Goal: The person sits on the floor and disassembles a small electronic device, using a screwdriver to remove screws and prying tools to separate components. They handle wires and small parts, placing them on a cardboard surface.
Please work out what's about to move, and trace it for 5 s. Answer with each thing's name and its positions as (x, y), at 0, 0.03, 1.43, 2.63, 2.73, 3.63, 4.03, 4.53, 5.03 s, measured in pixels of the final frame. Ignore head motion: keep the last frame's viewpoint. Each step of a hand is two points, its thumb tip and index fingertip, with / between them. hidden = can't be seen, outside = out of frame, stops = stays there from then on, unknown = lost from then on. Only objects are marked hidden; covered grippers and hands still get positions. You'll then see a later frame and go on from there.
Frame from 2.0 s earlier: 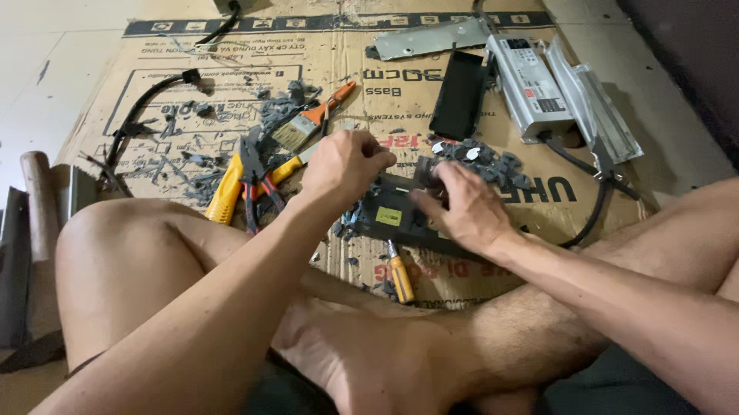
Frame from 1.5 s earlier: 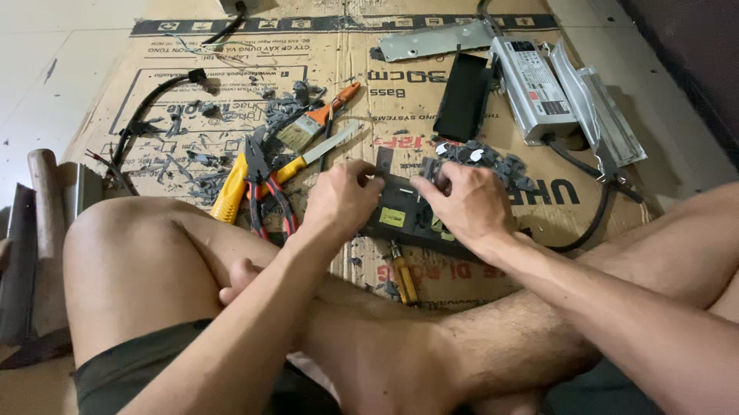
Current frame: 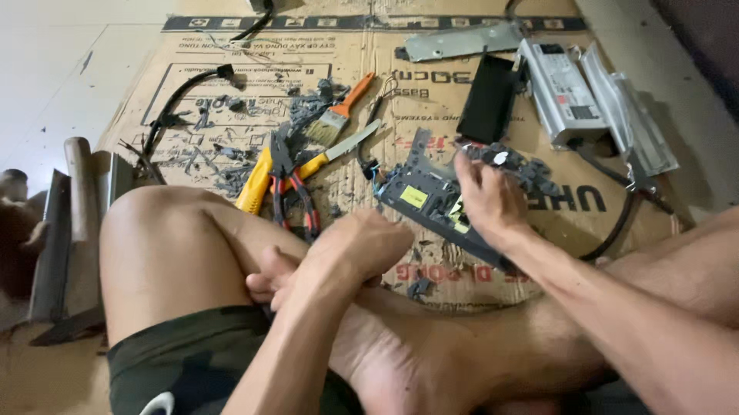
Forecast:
black potted circuit module with metal bracket: (445, 207) (443, 208) (444, 226) (448, 232) (448, 232) (451, 230) stops
left hand: (410, 232)/(398, 263) (410, 231)/(396, 260) (394, 234)/(377, 237) (424, 246)/(437, 207) (422, 243)/(438, 206) (422, 239)/(437, 201) (420, 231)/(434, 187) (426, 243)/(438, 202) (431, 226)/(447, 193)
right hand: (459, 157)/(458, 191) (460, 155)/(458, 189) (440, 174)/(450, 200) (444, 207)/(446, 211) (446, 204)/(444, 212) (449, 200)/(450, 213) (449, 202)/(449, 211) (450, 200)/(449, 213) (454, 199)/(457, 210)

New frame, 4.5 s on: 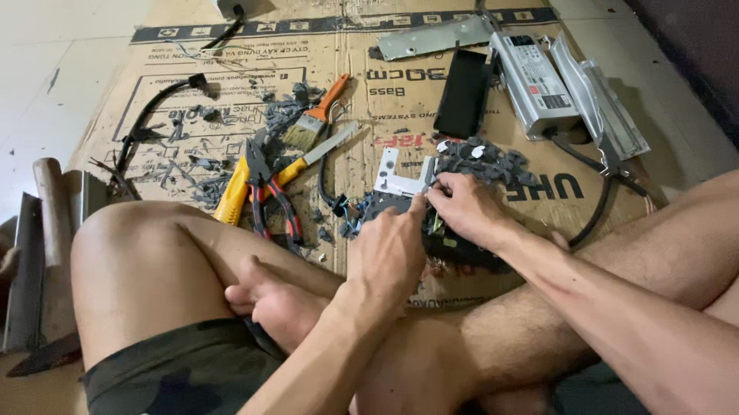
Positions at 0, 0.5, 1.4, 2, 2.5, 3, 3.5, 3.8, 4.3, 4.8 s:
left hand: (409, 238)/(420, 197) (414, 220)/(428, 186) (404, 240)/(419, 204) (406, 238)/(419, 207) (410, 236)/(423, 201) (408, 235)/(421, 202) (418, 236)/(429, 196) (414, 235)/(426, 198) (417, 235)/(429, 200) (409, 236)/(423, 201)
right hand: (432, 193)/(432, 206) (437, 193)/(441, 203) (426, 190)/(427, 188) (428, 181)/(431, 191) (436, 191)/(430, 190) (432, 192)/(431, 191) (435, 191)/(435, 194) stops

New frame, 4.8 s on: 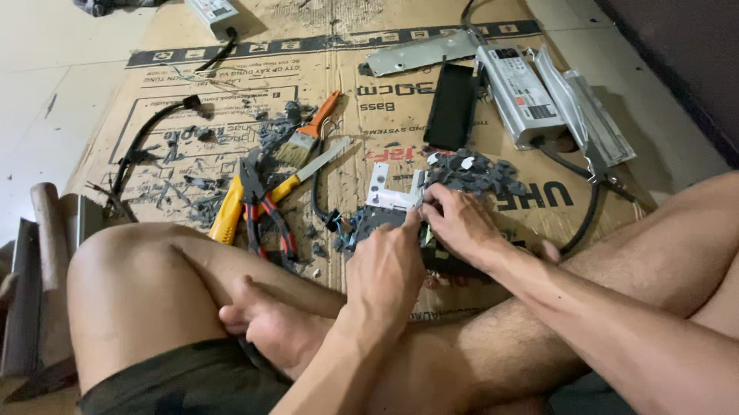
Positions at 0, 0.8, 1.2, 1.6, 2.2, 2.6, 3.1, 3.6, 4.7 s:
black potted circuit module with metal bracket: (427, 235) (428, 237) (430, 236) (428, 236) (442, 236) (429, 235) (434, 236) stops
left hand: (400, 250)/(413, 215) (406, 245)/(416, 214) (406, 243)/(414, 211) (401, 246)/(413, 211) (416, 211)/(418, 214) (399, 239)/(412, 205) (410, 222)/(416, 201) (412, 225)/(424, 207) (412, 226)/(418, 200)

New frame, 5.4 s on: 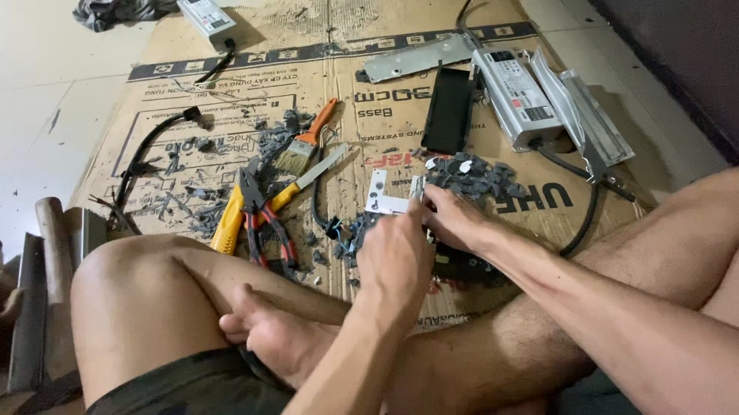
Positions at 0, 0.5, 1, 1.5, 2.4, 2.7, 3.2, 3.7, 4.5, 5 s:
left hand: (410, 232)/(412, 217) (414, 220)/(418, 211) (416, 227)/(421, 212) (418, 232)/(426, 209) (415, 215)/(418, 200) (416, 221)/(423, 205) (418, 214)/(422, 202) (424, 219)/(428, 204) (412, 237)/(419, 209) (405, 248)/(411, 213)

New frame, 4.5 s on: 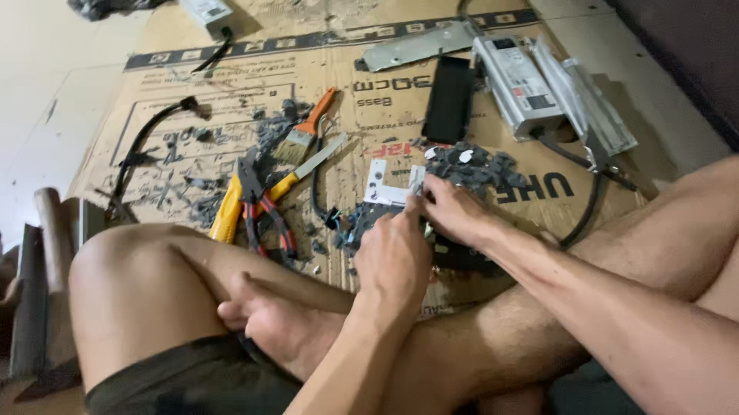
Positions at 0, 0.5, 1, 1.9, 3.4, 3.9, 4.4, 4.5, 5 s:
black potted circuit module with metal bracket: (434, 234) (430, 237) (425, 236) (431, 237) (415, 233) stops
left hand: (409, 231)/(417, 203) (403, 241)/(408, 206) (395, 236)/(402, 201) (405, 235)/(413, 206) (360, 248)/(366, 219) (366, 239)/(370, 212) (364, 243)/(369, 210) (366, 242)/(371, 211) (362, 228)/(367, 197)
right hand: (417, 200)/(422, 203) (405, 206)/(419, 210) (404, 207)/(419, 213) (411, 202)/(418, 204) (383, 198)/(399, 194) (384, 199)/(396, 195) (383, 198)/(397, 198) stops

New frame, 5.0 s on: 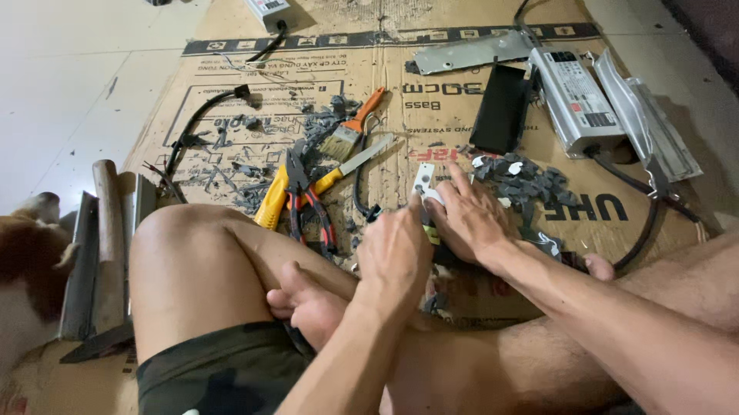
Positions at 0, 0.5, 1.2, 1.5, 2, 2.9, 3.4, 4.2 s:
left hand: (407, 229)/(413, 199) (408, 228)/(411, 209) (411, 222)/(423, 203) (416, 212)/(420, 223) (418, 207)/(421, 209) (425, 211)/(425, 207) (417, 224)/(423, 203) (414, 226)/(424, 199)

